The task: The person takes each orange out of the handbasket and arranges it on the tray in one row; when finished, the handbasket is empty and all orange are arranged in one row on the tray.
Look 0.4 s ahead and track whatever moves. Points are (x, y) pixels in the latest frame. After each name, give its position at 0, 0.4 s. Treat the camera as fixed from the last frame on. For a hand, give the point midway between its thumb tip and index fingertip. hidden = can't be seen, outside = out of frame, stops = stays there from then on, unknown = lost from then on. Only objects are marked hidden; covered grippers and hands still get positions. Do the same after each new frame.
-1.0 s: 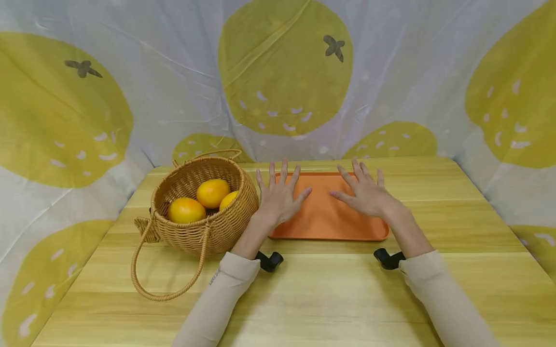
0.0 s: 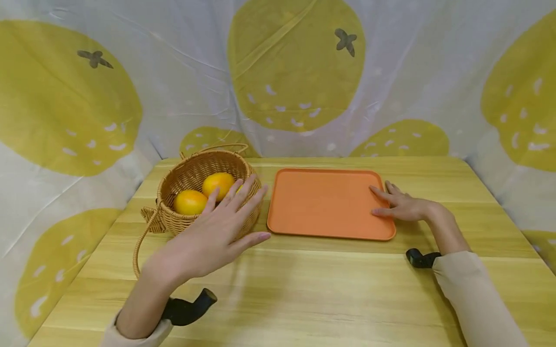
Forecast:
left hand: (263, 209) (219, 182)

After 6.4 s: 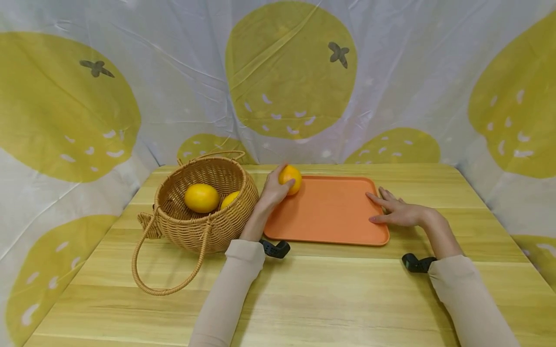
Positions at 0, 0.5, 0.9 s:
orange: (289, 180) (320, 182) (320, 182)
left hand: (285, 170) (292, 151) unknown

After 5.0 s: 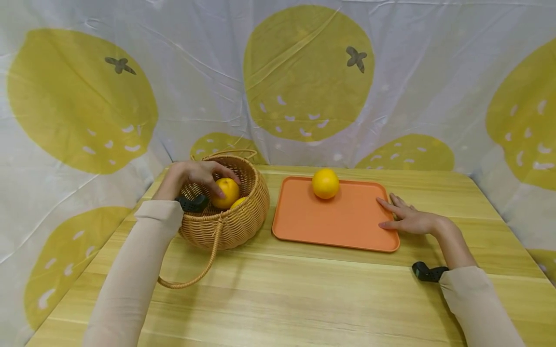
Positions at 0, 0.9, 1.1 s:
orange: (224, 193) (233, 175) hidden
left hand: (226, 191) (233, 172) unknown

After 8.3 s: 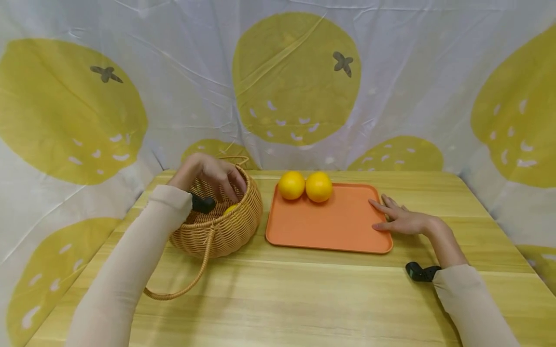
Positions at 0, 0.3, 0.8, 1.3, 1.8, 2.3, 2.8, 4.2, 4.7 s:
orange: (231, 209) (231, 209) (232, 209) (225, 209) (220, 211) (221, 206) (221, 207) (220, 200) (212, 177)
left hand: (234, 201) (235, 201) (233, 201) (228, 202) (221, 208) (223, 202) (223, 202) (222, 197) (214, 172)

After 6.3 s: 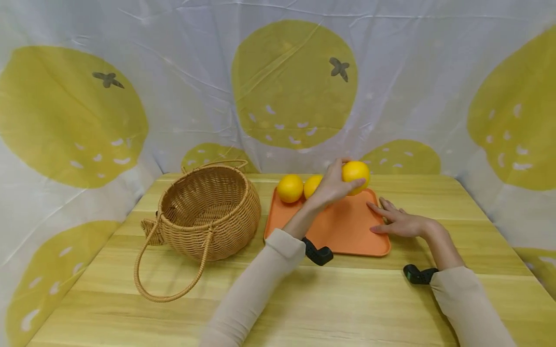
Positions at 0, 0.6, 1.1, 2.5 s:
orange: (354, 177) (356, 193) (355, 192) (349, 190)
left hand: (351, 168) (352, 185) stops

